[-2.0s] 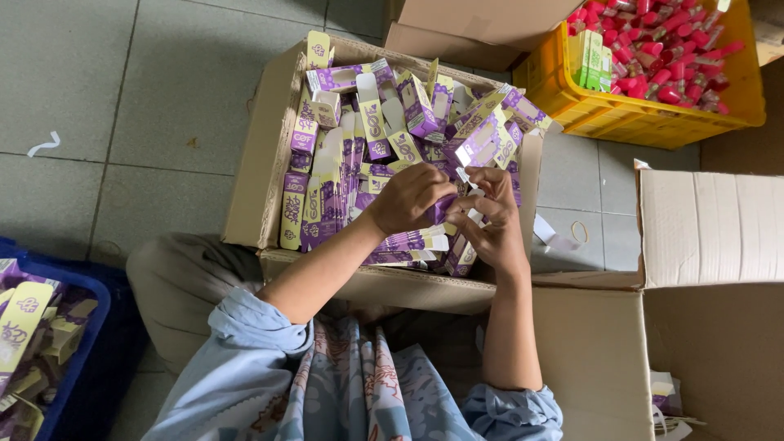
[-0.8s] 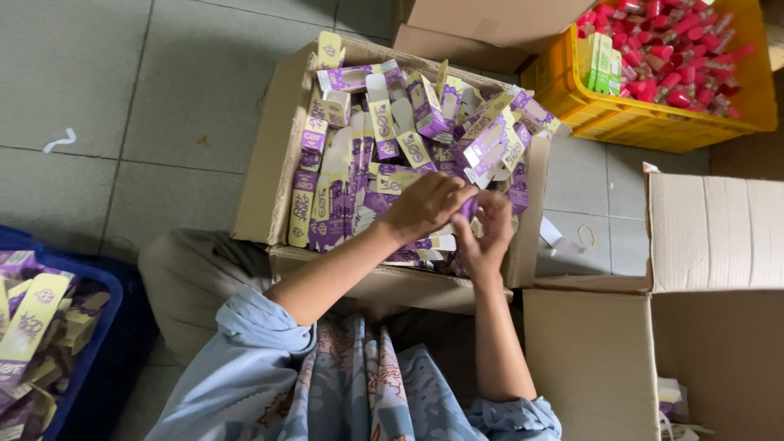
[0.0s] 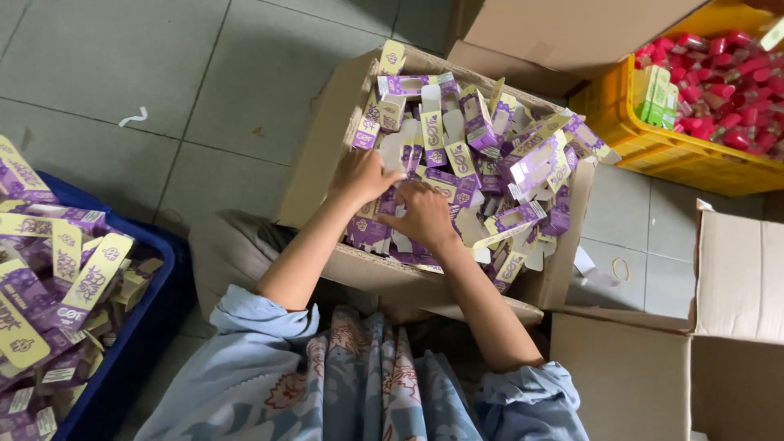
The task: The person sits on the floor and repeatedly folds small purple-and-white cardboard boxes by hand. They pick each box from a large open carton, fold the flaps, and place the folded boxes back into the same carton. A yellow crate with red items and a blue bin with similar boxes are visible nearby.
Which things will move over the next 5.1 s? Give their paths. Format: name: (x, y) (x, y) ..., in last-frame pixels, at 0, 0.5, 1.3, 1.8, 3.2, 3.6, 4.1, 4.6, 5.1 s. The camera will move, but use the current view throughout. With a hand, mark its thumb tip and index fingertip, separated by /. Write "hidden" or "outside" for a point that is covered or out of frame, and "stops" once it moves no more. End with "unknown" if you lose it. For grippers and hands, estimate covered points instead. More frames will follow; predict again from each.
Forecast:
small purple and yellow cardboard box: (390, 184) (451, 163) (461, 175) (464, 172) (471, 185) (455, 170) (476, 173) (447, 182) (419, 150)
left hand: (399, 175)/(376, 180) (449, 158)/(427, 171) (474, 198)/(456, 187) (470, 184)/(449, 187) (477, 205)/(478, 154) (469, 174)/(455, 133) (466, 213)/(474, 149) (456, 204)/(449, 163) (402, 133)/(415, 148)
right hand: (381, 219)/(404, 205) (463, 171)/(459, 173) (466, 185)/(462, 178) (484, 177)/(477, 179) (477, 181)/(480, 167) (479, 180)/(484, 151) (469, 177)/(489, 172) (456, 201)/(456, 197) (447, 200)/(462, 183)

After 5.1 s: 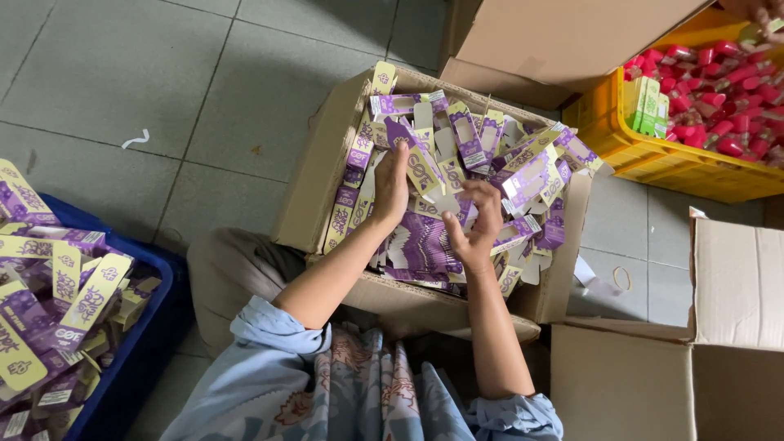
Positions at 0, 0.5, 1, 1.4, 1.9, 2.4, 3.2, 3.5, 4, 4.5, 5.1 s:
small purple and yellow cardboard box: (416, 162) (414, 159) (452, 191) (463, 197) (465, 201) (462, 198) (460, 204) stops
left hand: (400, 146)/(413, 160) (395, 145)/(406, 153) (463, 186)/(456, 182) (466, 203)/(464, 169) (465, 208)/(470, 181) (463, 202)/(469, 182) (460, 211)/(465, 193) (461, 211)/(467, 195) (458, 216)/(461, 195) stops
right hand: (445, 209)/(459, 192) (436, 211)/(427, 199) (468, 199)/(468, 181) (473, 198)/(484, 180) (479, 200)/(469, 204) (474, 202)/(473, 200) (474, 205)/(492, 181) (473, 208)/(480, 192) (467, 211)/(468, 211) (472, 216)/(480, 204) (466, 216)/(468, 209)

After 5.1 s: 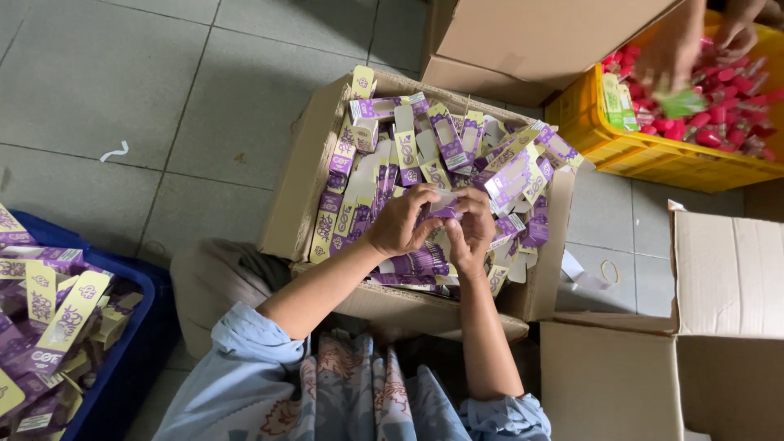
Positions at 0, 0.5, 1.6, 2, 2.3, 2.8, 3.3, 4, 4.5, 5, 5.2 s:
small purple and yellow cardboard box: (443, 209) (444, 208) (446, 205) (444, 203) (446, 206) (448, 205) (448, 205) (433, 188) (397, 159) stops
left hand: (441, 221)/(440, 195) (443, 220)/(439, 190) (445, 222)/(446, 209) (443, 220)/(441, 206) (442, 220)/(445, 197) (442, 214)/(452, 199) (439, 215)/(449, 213) (432, 204)/(430, 176) (319, 146)/(312, 114) (303, 180)/(310, 168) (309, 178)/(315, 166)
right hand: (448, 220)/(451, 212) (450, 216)/(460, 210) (458, 215)/(454, 211) (450, 217)/(455, 197) (450, 217)/(450, 198) (454, 210)/(451, 206) (453, 212)/(456, 208) (453, 221)/(451, 195) (423, 211)/(421, 215) (346, 248)/(358, 192) (373, 213)/(373, 194)

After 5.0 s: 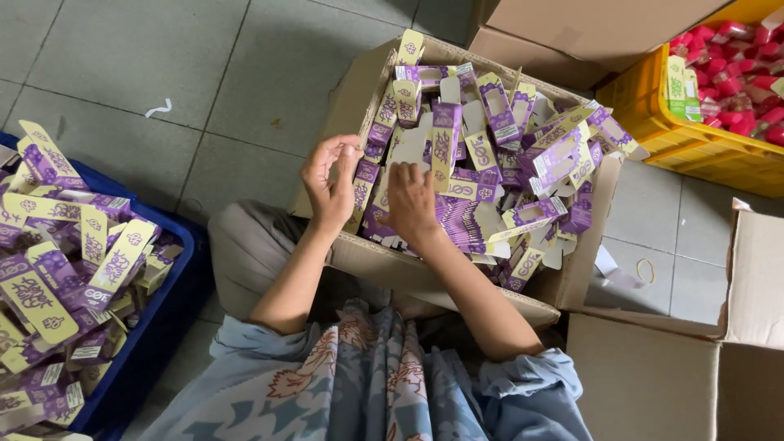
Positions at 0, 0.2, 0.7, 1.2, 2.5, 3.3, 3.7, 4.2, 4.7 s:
small purple and yellow cardboard box: (383, 200) (396, 202) (511, 174) (500, 154) (497, 146) (521, 183) stops
left hand: (349, 148)/(357, 137) (355, 147)/(362, 135) (502, 198)/(499, 195) (516, 167)/(494, 176) (518, 162)/(510, 138) (514, 205)/(520, 161) (515, 212)/(523, 175) (512, 215)/(516, 175) (517, 206)/(527, 172)
right hand: (379, 223)/(396, 168) (410, 190)/(413, 171) (514, 162)/(529, 160) (497, 168)/(503, 162) (489, 188)/(509, 143) (523, 186)/(532, 164) (521, 189)/(523, 192) (541, 193)/(532, 190) (536, 188)/(560, 167)

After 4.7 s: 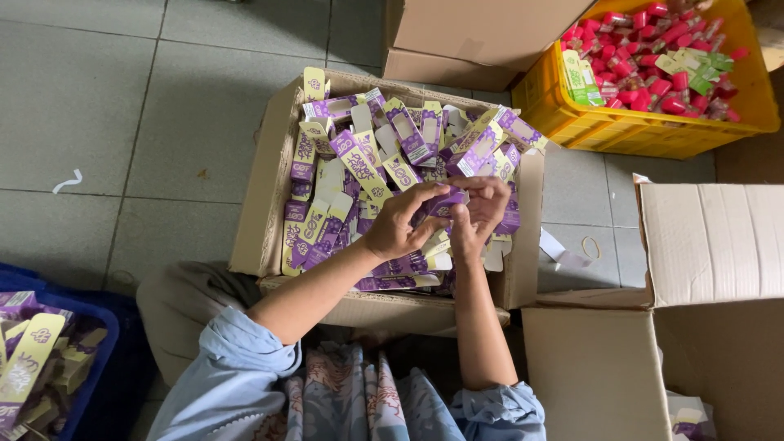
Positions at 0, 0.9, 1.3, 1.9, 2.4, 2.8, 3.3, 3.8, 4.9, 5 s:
small purple and yellow cardboard box: (443, 205) (439, 194) (443, 194) (435, 192) (432, 192) (430, 185) (418, 169) (420, 167) (437, 161) (437, 161)
left hand: (446, 221)/(447, 188) (442, 214)/(441, 196) (444, 210)/(448, 196) (440, 199)/(443, 174) (433, 189)/(440, 173) (427, 181)/(442, 176) (435, 190)/(452, 188) (435, 197)/(449, 192) (343, 219)/(334, 204) (340, 204)/(338, 202)
right hand: (457, 202)/(476, 178) (451, 203)/(456, 195) (462, 201)/(465, 199) (443, 205)/(447, 184) (432, 202)/(442, 178) (441, 193)/(443, 187) (443, 197)/(448, 197) (444, 197)/(458, 178) (416, 197)/(423, 183) (403, 213)/(413, 192)

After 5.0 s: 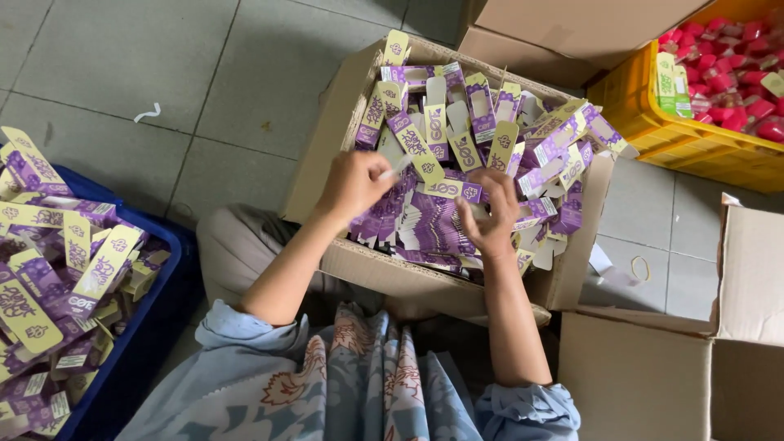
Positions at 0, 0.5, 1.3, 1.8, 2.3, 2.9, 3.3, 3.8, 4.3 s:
small purple and yellow cardboard box: (385, 181) (469, 172) (473, 165) (495, 188) (484, 185) (492, 191) stops
left hand: (393, 177)/(390, 175) (484, 139)/(484, 139) (491, 151)/(462, 174) (500, 212)/(474, 199) (495, 201)/(493, 143) (492, 216)/(493, 170) (492, 219)/(483, 177) (492, 214)/(493, 185) (485, 210)/(491, 196)
right hand: (455, 195)/(468, 176) (481, 176)/(504, 173) (455, 191)/(474, 181) (487, 198)/(515, 164) (482, 187)/(503, 160) (501, 192)/(532, 162) (501, 194)/(517, 197) (506, 194)/(515, 190) (497, 202)/(508, 193)

